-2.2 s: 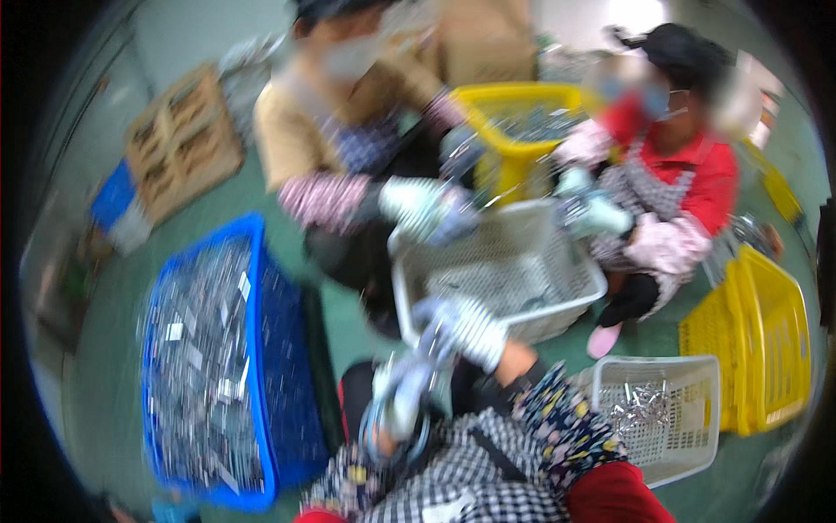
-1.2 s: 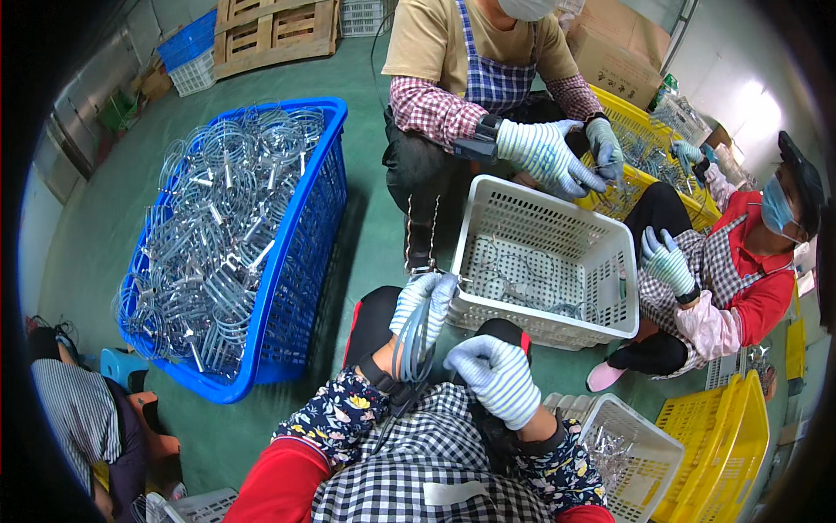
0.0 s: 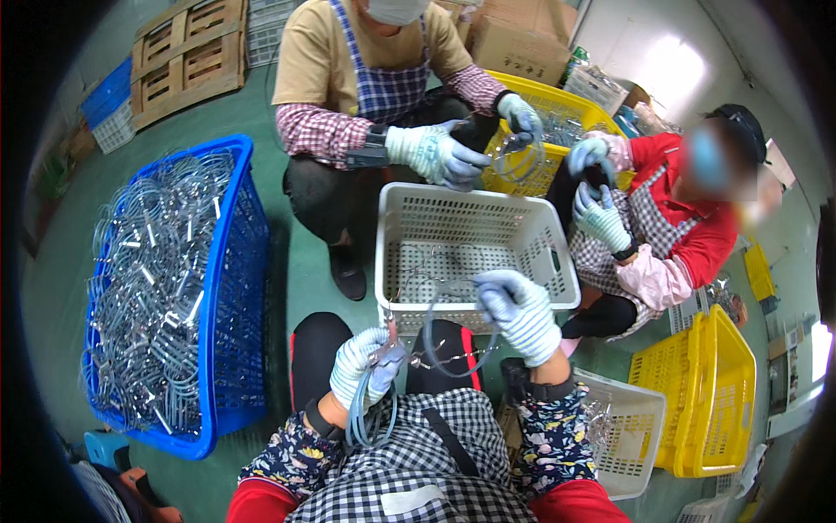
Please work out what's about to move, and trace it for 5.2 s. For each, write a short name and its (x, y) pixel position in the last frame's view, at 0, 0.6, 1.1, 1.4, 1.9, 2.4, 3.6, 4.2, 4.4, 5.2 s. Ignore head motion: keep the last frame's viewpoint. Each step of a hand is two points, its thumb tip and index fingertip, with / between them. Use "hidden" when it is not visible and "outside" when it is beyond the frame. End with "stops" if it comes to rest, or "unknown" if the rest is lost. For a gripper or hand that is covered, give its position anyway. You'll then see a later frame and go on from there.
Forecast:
three-pronged metal frame: (396, 348) (402, 371) (395, 346) (396, 342) (381, 331) (378, 376) (345, 339) (349, 331) (356, 331) (339, 336)
bunch of blue-grey rings: (371, 408) (378, 424) (397, 403) (402, 401) (346, 400) (338, 444) (320, 393) (323, 365) (331, 363) (315, 373)
blue-grey ring: (460, 329) (446, 349) (418, 312) (415, 322) (391, 315) (397, 367) (351, 326) (353, 326) (361, 326) (340, 329)
left hand: (401, 359)/(397, 349) (411, 376)/(405, 363) (408, 350)/(398, 338) (402, 349)/(394, 338) (381, 330)/(389, 354) (386, 375)/(395, 382) (343, 336)/(353, 347) (346, 325)/(351, 337) (354, 328)/(356, 338) (340, 335)/(343, 346)
right hand: (486, 291)/(479, 283) (462, 303)/(460, 288) (448, 348)/(444, 326) (421, 362)/(414, 345) (414, 374)/(434, 302) (433, 344)/(424, 332) (478, 256)/(473, 256) (450, 270)/(450, 261) (477, 244)/(478, 231) (506, 311)/(504, 302)

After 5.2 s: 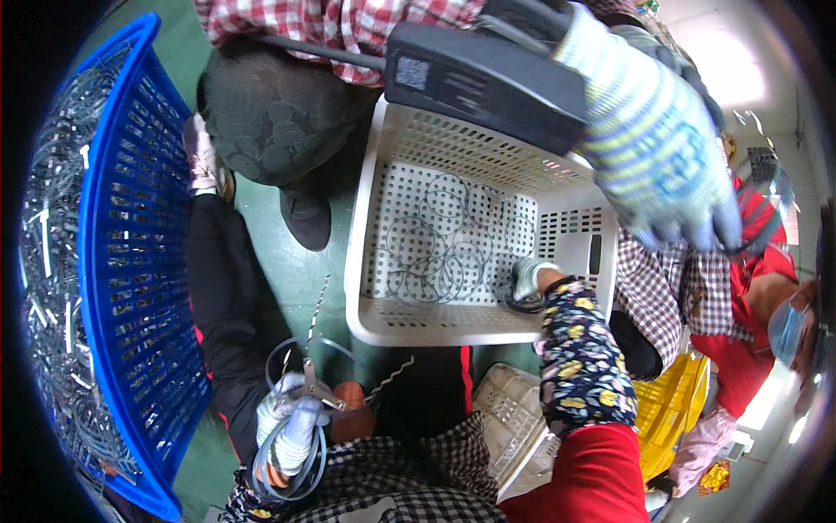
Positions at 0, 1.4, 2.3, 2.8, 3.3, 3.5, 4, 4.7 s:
three-pronged metal frame: (311, 386) (306, 417) (338, 406) (382, 436) (371, 484) (383, 495) (391, 502) (405, 518)
bunch of blue-grey rings: (289, 460) (322, 473) (340, 465) (382, 483) outside outside outside outside
blue-grey ring: (311, 370) (303, 395) (331, 377) (403, 412) (372, 467) (394, 481) (399, 496) (415, 511)
stack of blue-grey rings: (522, 290) (485, 262) (381, 522) (407, 522) outside outside outside outside
blue-grey ring: hidden hidden hidden (479, 451) (493, 513) (501, 508) (470, 508) (478, 498)
left hand: (314, 399)/(317, 389) (338, 441)/(335, 419) (334, 428)/(325, 394) (395, 456)/(392, 423) (342, 507)/(368, 486) (368, 522)/(382, 495) outside/(391, 485) outside/(396, 501)
right hand: (521, 292)/(521, 274) (506, 254)/(518, 236) (367, 504)/(365, 488) (513, 449)/(519, 442) (535, 490)/(525, 475) (531, 485)/(513, 466) (478, 488)/(433, 479) (449, 491)/(445, 475)

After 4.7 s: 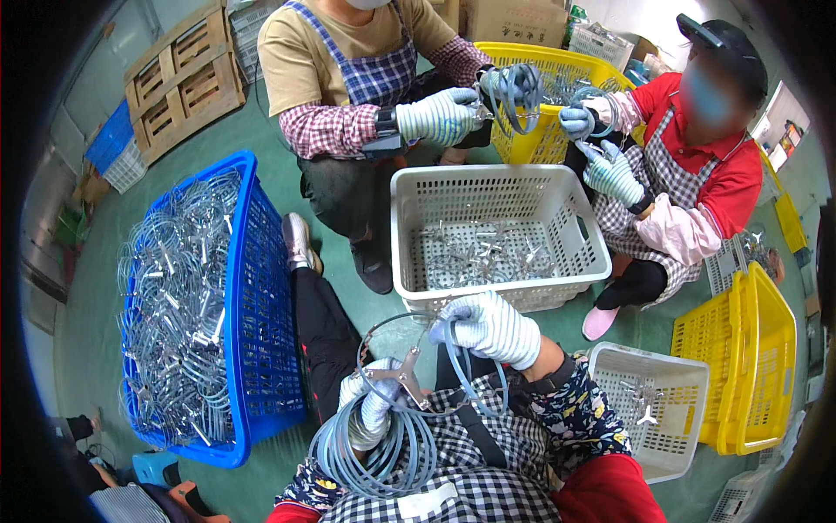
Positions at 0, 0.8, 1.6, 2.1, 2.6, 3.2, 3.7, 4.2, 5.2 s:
three-pronged metal frame: (405, 375) (359, 328) (348, 342) (372, 366) (386, 359) (341, 326) (353, 337) (357, 343) (349, 338)
bunch of blue-grey rings: (375, 447) (361, 392) (349, 418) (362, 440) (378, 435) (356, 401) (370, 404) (336, 408) (341, 413)
blue-grey ring: (411, 363) hidden (361, 328) (381, 351) (367, 332) (352, 312) (361, 319) (357, 321) (349, 316)
stack of blue-grey rings: (385, 451) (371, 394) (361, 420) (373, 442) (385, 435) (365, 400) (379, 403) (345, 409) (350, 413)
blue-grey ring: (475, 369) hidden (382, 311) (403, 324) (415, 337) (341, 292) (354, 304) (355, 302) (347, 301)
left hand: (390, 381)/(406, 378) (359, 324)/(370, 333) (344, 350)/(341, 340) (374, 373)/(369, 361) (356, 366)/(366, 359) (332, 338)/(338, 332) (342, 346)/(351, 343) (349, 342)/(356, 358) (341, 349)/(363, 355)
right hand: (433, 339)/(436, 339) (511, 345)/(510, 336) (419, 284)/(418, 272) (408, 275)/(394, 265) (390, 305)/(391, 290) (368, 308)/(360, 293) (374, 325)/(368, 315) (402, 332)/(400, 293) (407, 337)/(404, 323)

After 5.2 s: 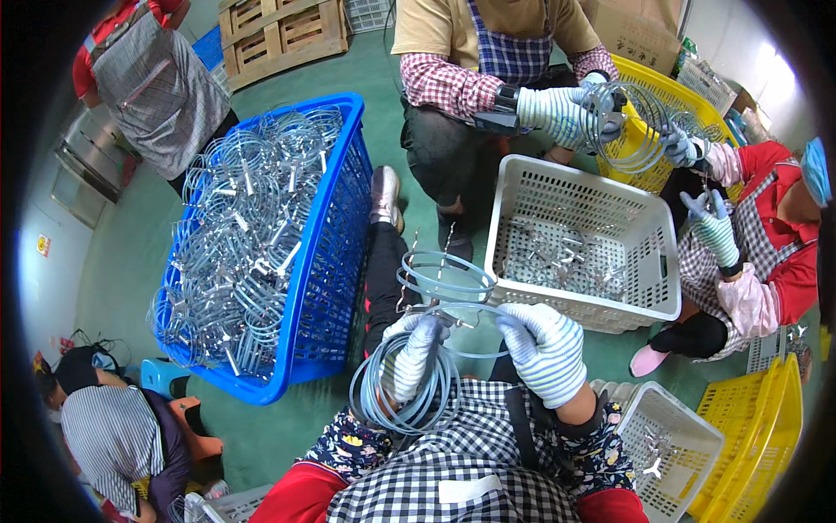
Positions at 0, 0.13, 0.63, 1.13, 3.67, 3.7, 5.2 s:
three-pronged metal frame: (438, 310) (438, 309) (444, 323) (477, 336) (454, 325) (454, 324) (430, 309)
bunch of blue-grey rings: (405, 384) (408, 386) (423, 404) (442, 395) (405, 380) (406, 377) (413, 387)
blue-grey ring: (444, 288) (449, 288) (466, 313) (496, 329) (464, 306) (464, 304) (442, 294)
stack of blue-grey rings: (414, 387) (417, 389) (433, 407) (450, 396) (414, 384) (415, 381) (421, 390)
blue-grey ring: (447, 272) (454, 275) (471, 303) (507, 317) (467, 295) (467, 294) (444, 284)
blue-grey ring: (473, 331) (482, 334) (501, 294) (518, 305) (471, 281) (471, 279) (447, 270)
left hand: (428, 320)/(444, 331) (429, 321)/(445, 331) (445, 336)/(450, 328) (457, 331)/(467, 329) (442, 322)/(439, 348) (442, 321)/(439, 348) (427, 331)/(442, 337)
right hand: (504, 326)/(505, 311) (522, 316)/(522, 299) (542, 267)/(538, 260) (538, 274)/(531, 262) (518, 300)/(511, 284) (515, 302)/(509, 287) (463, 349)/(453, 315)

